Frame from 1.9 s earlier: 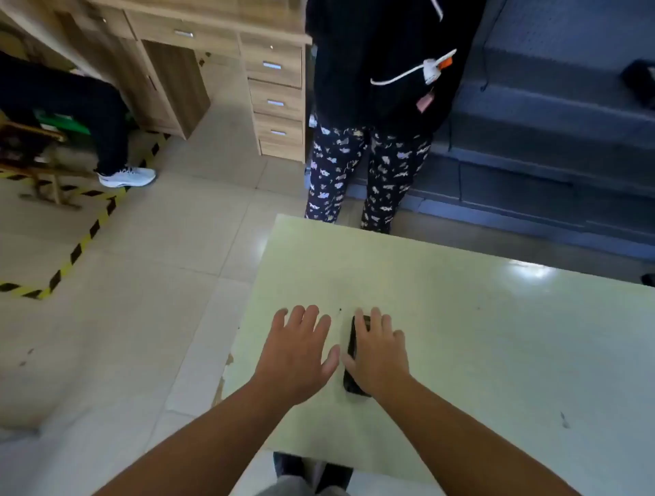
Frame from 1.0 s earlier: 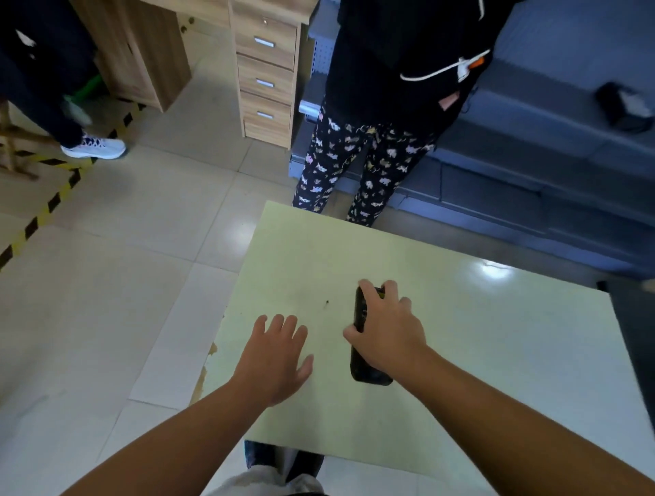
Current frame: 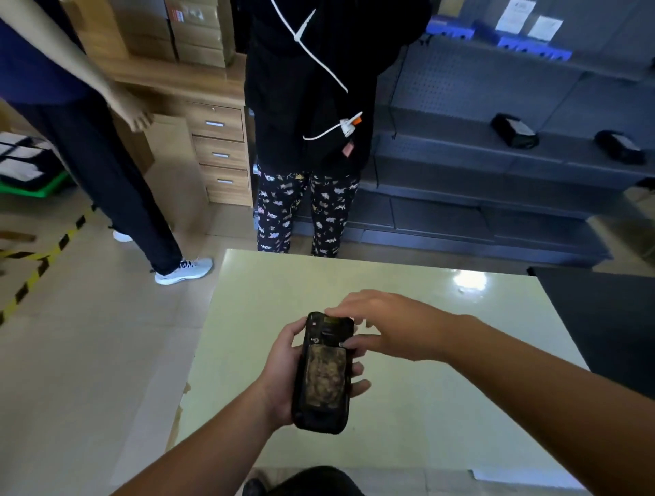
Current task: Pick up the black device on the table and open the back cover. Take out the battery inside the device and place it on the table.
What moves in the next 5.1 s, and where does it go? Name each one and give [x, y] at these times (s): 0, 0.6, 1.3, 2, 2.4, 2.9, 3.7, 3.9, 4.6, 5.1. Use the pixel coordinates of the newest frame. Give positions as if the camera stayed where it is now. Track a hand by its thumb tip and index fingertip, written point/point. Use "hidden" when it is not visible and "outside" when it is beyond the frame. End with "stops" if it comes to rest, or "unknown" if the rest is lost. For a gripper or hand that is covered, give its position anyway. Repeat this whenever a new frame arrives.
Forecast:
black handheld device: [323, 372] [320, 381] [307, 345] [302, 349] [302, 343] [303, 343] [301, 346] [296, 347] [291, 354] [294, 364]
mottled brown back cover: [324, 376] [321, 382] [310, 347] [309, 355] [310, 354] [315, 352] [352, 309] [354, 339] hidden hidden
black rectangular battery: hidden hidden hidden hidden hidden hidden [304, 354] [302, 356] [297, 360] [300, 369]
left hand: [319, 316]/[362, 331] [320, 318]/[361, 340] [273, 295]/[323, 306] [270, 296]/[322, 301] [278, 287]/[325, 297] [271, 291]/[323, 305] [272, 296]/[322, 312] [271, 299]/[321, 315] [272, 313]/[313, 329] [275, 314]/[313, 334]
right hand: [344, 338]/[328, 324] [338, 334]/[330, 320] [284, 304]/[283, 280] [308, 318]/[293, 309] [309, 326]/[294, 306] [313, 300]/[305, 297] [337, 315]/[356, 290] [346, 346]/[358, 326] [291, 373]/[287, 327] [296, 394]/[294, 350]

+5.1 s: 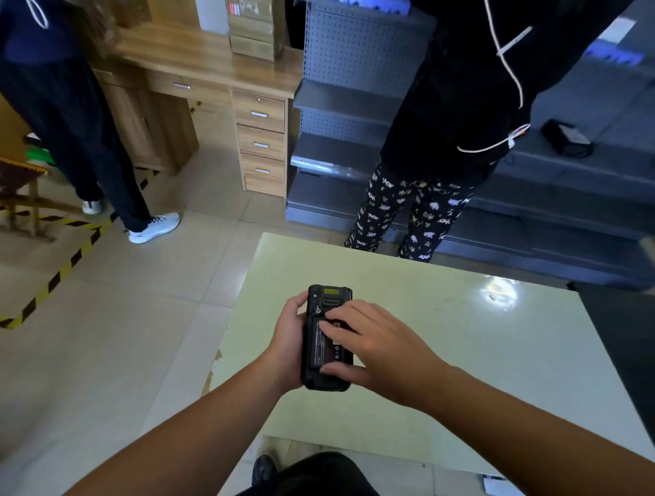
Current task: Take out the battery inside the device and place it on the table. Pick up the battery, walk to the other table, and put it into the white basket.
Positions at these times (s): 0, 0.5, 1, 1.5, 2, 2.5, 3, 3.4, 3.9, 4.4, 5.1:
black handheld device: [327, 337] [329, 346] [329, 342] [331, 335] [332, 351] [332, 361] stops
black rectangular battery: [331, 345] [331, 351] [333, 345] [346, 360] [378, 345] [391, 346] [470, 361] outside outside outside outside
left hand: [311, 292]/[346, 313] [309, 299]/[345, 320] [308, 297]/[344, 314] [317, 291]/[353, 318] [324, 311]/[330, 329] [330, 322]/[324, 339] [401, 349]/[404, 337] [611, 415]/[606, 398] outside outside outside
right hand: [327, 365]/[327, 326] [330, 351]/[332, 328] [310, 350]/[335, 339] [339, 377]/[340, 341] [369, 355]/[373, 327] [383, 351]/[389, 328] [465, 366]/[472, 348] outside outside outside outside

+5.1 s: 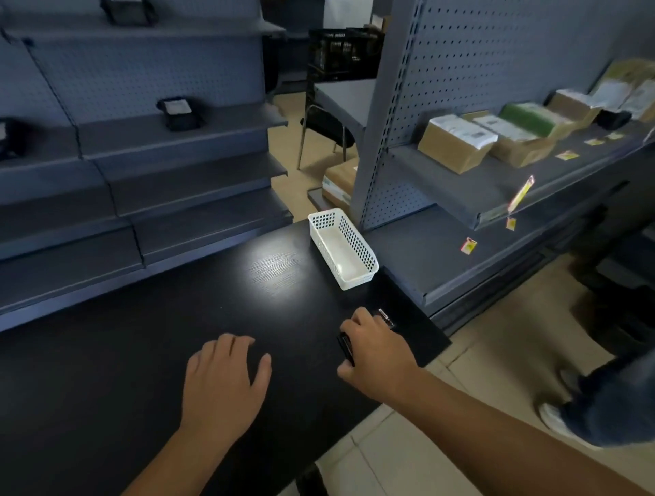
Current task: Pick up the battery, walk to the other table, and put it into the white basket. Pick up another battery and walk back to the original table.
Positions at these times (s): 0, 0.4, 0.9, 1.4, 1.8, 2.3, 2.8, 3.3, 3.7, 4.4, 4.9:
black rectangular battery: [347, 348] [367, 293] [344, 255] [341, 263] [346, 265] [346, 265] [346, 265] hidden hidden hidden hidden
black rectangular battery: [385, 319] [385, 319] [385, 319] [385, 319] [385, 319] [369, 330] [150, 438] outside hidden hidden hidden
left hand: [267, 357]/[253, 342] [303, 293]/[289, 293] [309, 276]/[293, 274] [299, 285]/[286, 290] [296, 301]/[283, 304] [274, 365]/[258, 372] outside unknown
right hand: [341, 359]/[343, 329] [364, 301]/[363, 282] [342, 261]/[343, 249] [339, 266]/[341, 257] [392, 338]/[366, 310] [373, 340]/[345, 321] [153, 462]/[108, 435] outside unknown

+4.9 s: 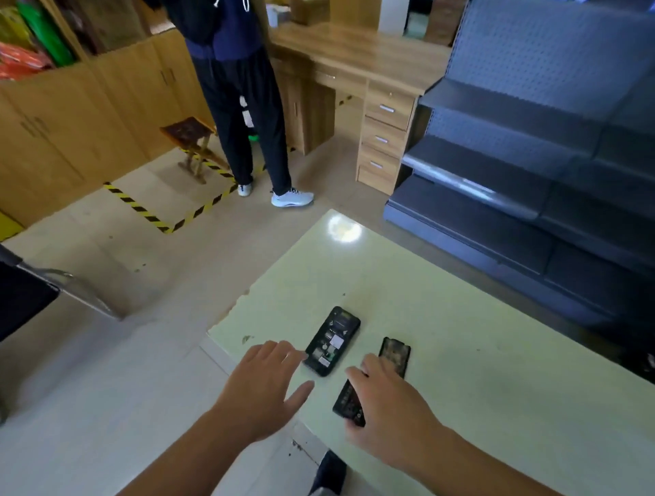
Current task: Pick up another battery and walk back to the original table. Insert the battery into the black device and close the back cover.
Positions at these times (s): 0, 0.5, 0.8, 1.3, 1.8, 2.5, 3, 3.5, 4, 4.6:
black handheld device: [332, 341] [332, 341] [332, 341] [335, 332] [350, 328] [352, 331] [347, 311] [351, 288] [347, 294] [327, 306]
black rectangular battery: [351, 402] [344, 367] [344, 363] [354, 331] [346, 331] [349, 334] [345, 314] [348, 290] [347, 300] [325, 311]
left hand: [312, 381]/[305, 356] [343, 348]/[319, 319] [345, 358]/[325, 330] [342, 345]/[350, 320] [346, 278]/[381, 314] [351, 279]/[386, 318] [342, 262]/[380, 295] [340, 241]/[379, 276] [335, 248]/[373, 291] [316, 265]/[351, 298]
right hand: [345, 410]/[349, 381] [333, 383]/[344, 356] [332, 373]/[348, 350] [337, 337]/[355, 294] [332, 356]/[348, 324] [334, 352]/[345, 328] [336, 324]/[341, 300] [343, 297]/[353, 267] [337, 307]/[367, 261] [373, 376]/[392, 328]

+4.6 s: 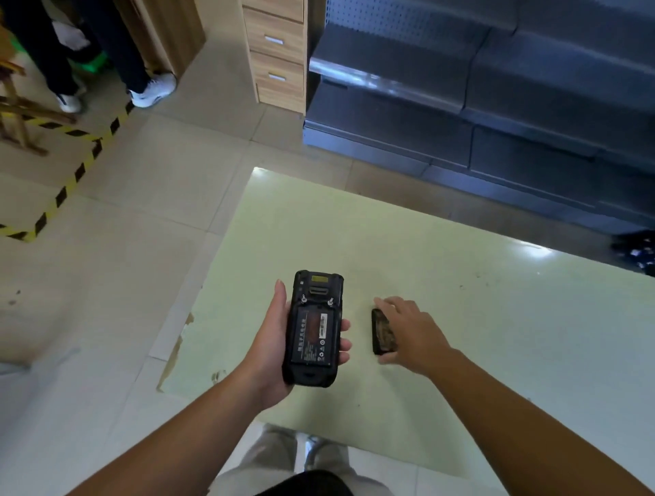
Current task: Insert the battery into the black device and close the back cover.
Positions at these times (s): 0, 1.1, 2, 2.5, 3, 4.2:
black handheld device: [313, 328] [370, 318] [358, 330] [353, 334] [355, 339] [346, 338]
mottled brown back cover: [385, 331] [392, 336] [378, 379] [371, 389] [362, 382] [347, 359]
left hand: [280, 281]/[339, 306] [328, 252]/[402, 282] [323, 260]/[406, 297] [310, 267]/[384, 289] [348, 291]/[393, 285] [335, 296]/[362, 299]
right hand: [376, 360]/[378, 299] [371, 334]/[366, 267] [352, 387]/[342, 302] [350, 395]/[336, 317] [346, 390]/[339, 302] [372, 303]/[348, 308]

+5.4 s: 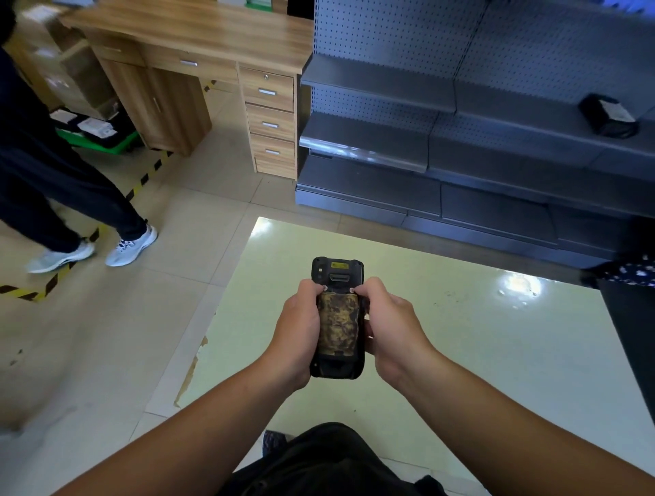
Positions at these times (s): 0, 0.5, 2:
black handheld device: [338, 318] [338, 322] [323, 340]
left hand: [316, 286]/[348, 299] [322, 289]/[352, 300] [273, 346]/[274, 346]
right hand: [356, 290]/[339, 297] [354, 295]/[330, 295] [306, 340]/[325, 303]

